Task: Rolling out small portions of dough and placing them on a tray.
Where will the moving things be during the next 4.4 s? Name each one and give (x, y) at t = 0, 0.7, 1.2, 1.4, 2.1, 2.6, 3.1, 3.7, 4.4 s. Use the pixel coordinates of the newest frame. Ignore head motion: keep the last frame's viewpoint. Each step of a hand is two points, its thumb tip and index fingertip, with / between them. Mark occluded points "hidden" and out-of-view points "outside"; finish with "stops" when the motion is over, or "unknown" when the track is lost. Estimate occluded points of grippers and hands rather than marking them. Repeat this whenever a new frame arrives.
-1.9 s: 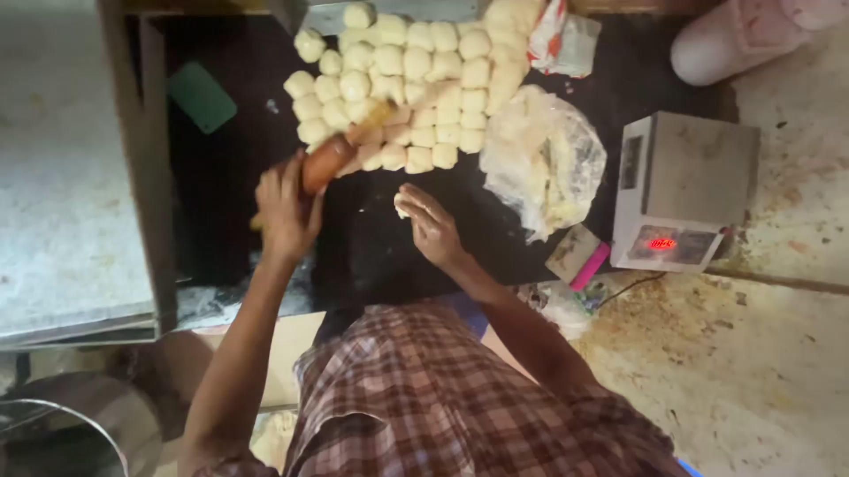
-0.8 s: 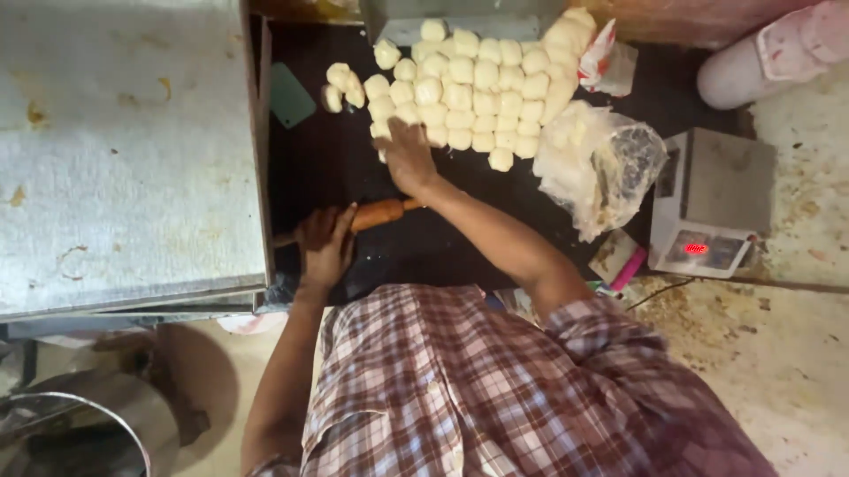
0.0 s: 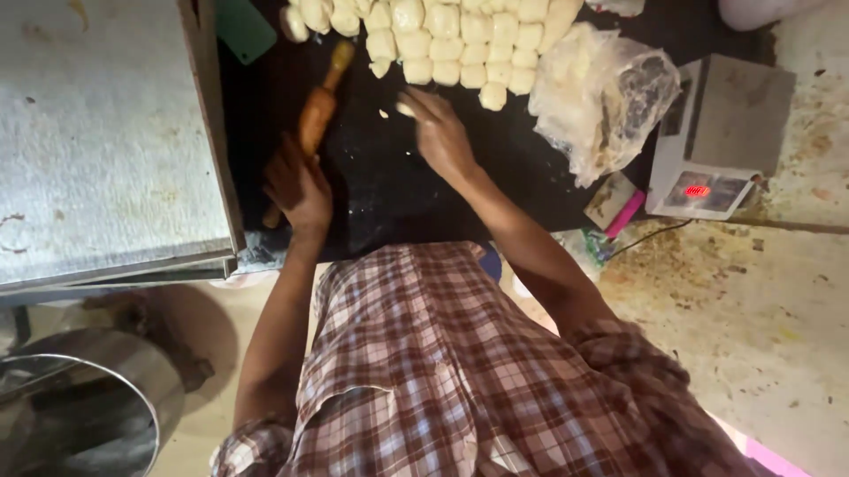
wooden rolling pin: (314, 122) (335, 137) (327, 131) (331, 132) (342, 136) (350, 138) (367, 134) (432, 143) (445, 182)
small dough portion: (406, 109) (417, 115) (398, 96) (397, 132) (420, 134) (425, 132) (434, 128) (461, 135) (461, 135)
left hand: (318, 156)/(287, 133) (322, 168)/(296, 136) (323, 170)/(301, 135) (321, 166)/(297, 130) (330, 167)/(315, 131) (339, 169)/(323, 134) (359, 160)/(331, 139) (429, 160)/(404, 133) (423, 198)/(413, 162)
right hand: (425, 120)/(404, 96) (421, 121)/(407, 110) (410, 107)/(391, 95) (409, 145)/(388, 112) (394, 188)/(414, 131) (395, 178)/(412, 138) (437, 126)/(440, 105) (468, 107)/(469, 105) (485, 155)/(483, 146)

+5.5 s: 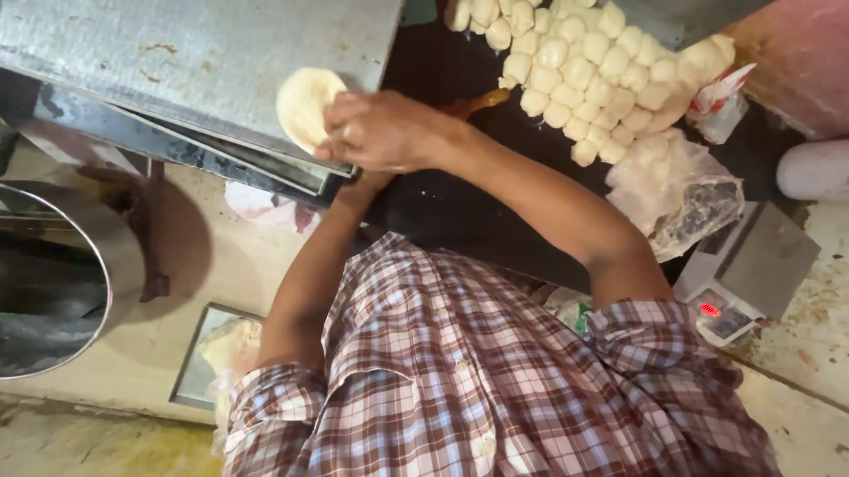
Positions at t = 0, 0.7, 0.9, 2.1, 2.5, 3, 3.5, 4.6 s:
wooden rolling pin: (444, 115) (442, 121) (458, 117) (479, 91) (487, 105) (515, 153) (505, 170) (438, 116)
small dough portion: (310, 109) (352, 109) stops
small dough portion: hidden hidden (584, 84) (539, 124) (549, 147) (267, 77) stops
left hand: (409, 132)/(399, 111) (423, 147)/(411, 112) (434, 143)/(419, 110) (459, 121)/(440, 91) (459, 133)/(448, 97) (502, 169)/(499, 128) (490, 184)/(482, 150) (424, 135)/(411, 100)
right hand: (320, 152)/(319, 143) (470, 73)/(472, 71) (564, 96)/(565, 77) (545, 120)/(552, 87) (500, 187)/(535, 142) (558, 141)/(554, 134) (549, 150)/(548, 143) (255, 58)/(252, 50)

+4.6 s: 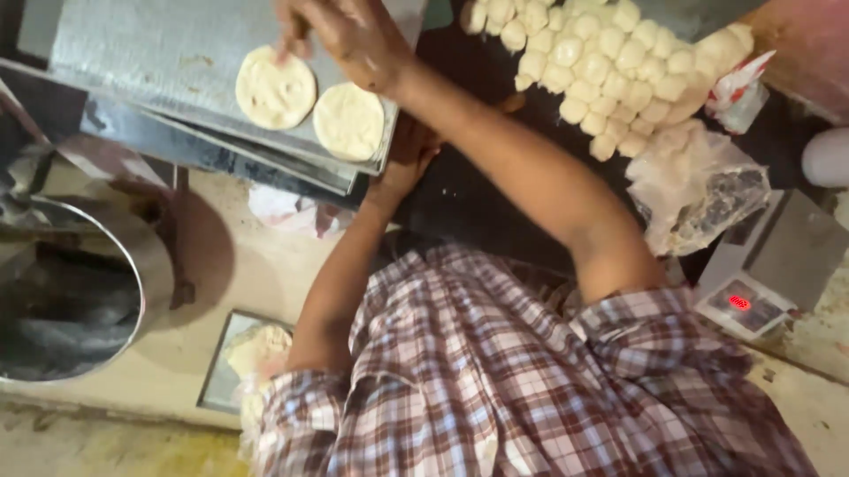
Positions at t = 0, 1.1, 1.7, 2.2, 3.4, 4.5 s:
wooden rolling pin: (451, 126) (467, 126) (473, 120) (470, 118) (519, 127) (464, 108)
small dough portion: hidden hidden (541, 135) (540, 137) (519, 157) (177, 25)
left hand: (438, 146)/(424, 111) (449, 150)/(432, 125) (458, 146)/(433, 121) (457, 145)/(434, 118) (516, 109)/(485, 86) (419, 128)/(396, 100)
right hand: (269, 81)/(266, 73) (571, 54)/(565, 42) (552, 144)/(545, 123) (542, 152)/(532, 131) (574, 101)/(568, 95) (222, 56)/(215, 58)

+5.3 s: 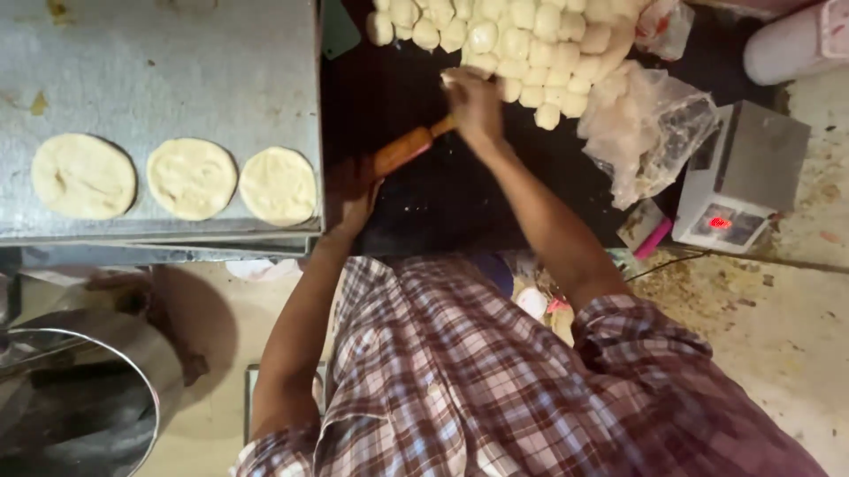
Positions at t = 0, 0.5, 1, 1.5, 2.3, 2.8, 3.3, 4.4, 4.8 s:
wooden rolling pin: (401, 151) (402, 130) (405, 132) (408, 124) (422, 130) (463, 153) (458, 160) (398, 145) (434, 123)
small dough portion: (452, 80) (483, 131) (481, 141) (478, 131) (482, 147) (466, 133) (466, 133) (238, 144) (43, 193)
left hand: (383, 182)/(365, 155) (395, 161)/(369, 144) (398, 166)/(366, 148) (401, 159)/(373, 144) (418, 156)/(389, 135) (451, 171)/(431, 140) (443, 180)/(430, 148) (377, 177)/(369, 154) (345, 181)/(358, 160)
right hand: (448, 87)/(446, 69) (495, 122)/(486, 121) (500, 149)/(483, 122) (498, 147)/(480, 123) (463, 189)/(473, 152) (503, 125)/(500, 124) (494, 131)/(496, 137) (236, 135)/(229, 131) outside

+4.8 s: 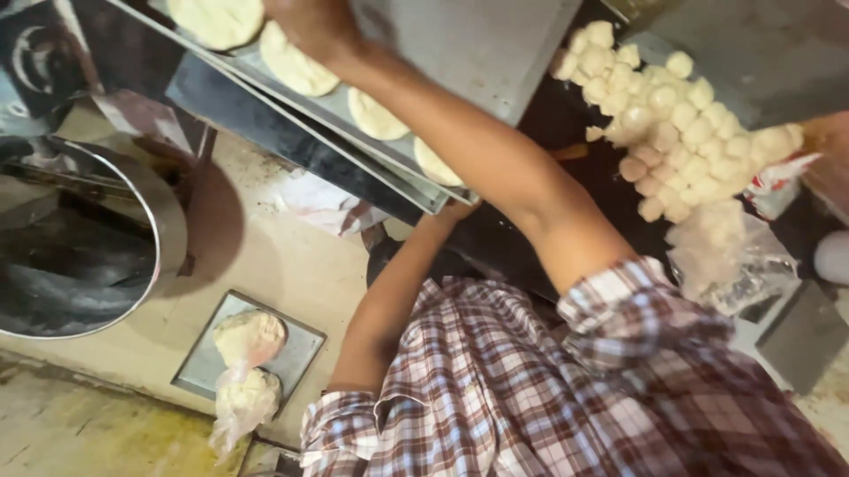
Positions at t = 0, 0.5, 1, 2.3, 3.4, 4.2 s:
wooden rolling pin: (554, 158) (506, 190) (521, 165) (555, 199) (518, 140) (494, 154)
small dough portion: hidden hidden (670, 194) (574, 186) (586, 180) (514, 52)
left hand: (451, 165)/(468, 155) (501, 201)/(512, 200) (506, 187)/(492, 156) (541, 212)/(546, 175) (498, 164)/(478, 138) (491, 168)/(479, 137)
right hand: (209, 29)/(225, 26) (590, 118)/(595, 103) (664, 203)/(675, 187) (599, 192)/(595, 190) (587, 158)/(575, 157) (475, 82)/(466, 86)

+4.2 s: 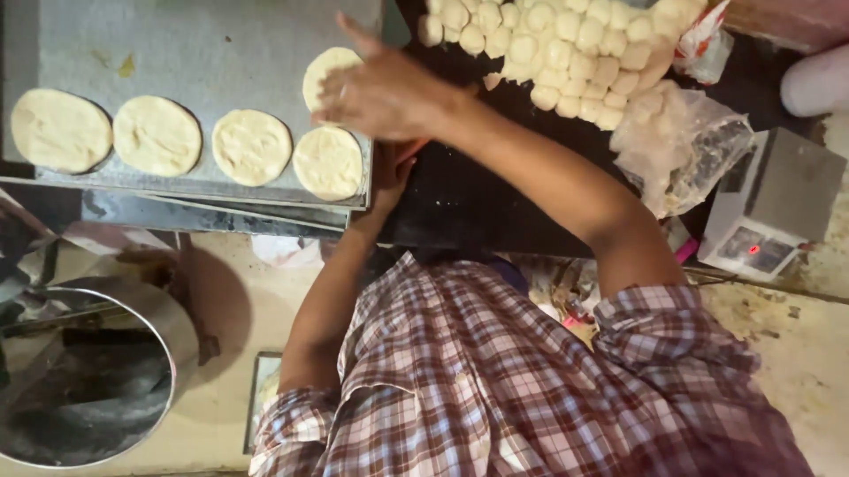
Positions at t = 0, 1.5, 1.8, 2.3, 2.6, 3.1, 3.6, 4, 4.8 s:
wooden rolling pin: (411, 147) (445, 138) (445, 135) (458, 142) (477, 136) (511, 140) (463, 148) (418, 156) (462, 139)
small dough portion: (332, 81) (369, 107) stops
small dough portion: hidden (533, 124) (562, 155) (539, 151) (522, 163) (526, 155) (526, 155) (482, 158) (277, 72)
left hand: (415, 161)/(390, 138) (443, 163)/(411, 144) (437, 165)/(402, 146) (454, 172)/(427, 151) (464, 157)/(436, 136) (501, 156)/(481, 126) (455, 170)/(428, 155) (443, 172)/(426, 151) (436, 175)/(421, 145)
right hand: (316, 120)/(323, 119) (543, 135)/(533, 112) (550, 176)/(569, 135) (514, 178)/(536, 114) (513, 163)/(507, 153) (556, 119)/(552, 108) (554, 122)/(571, 100) (477, 143)/(471, 139) (253, 153)/(253, 86)

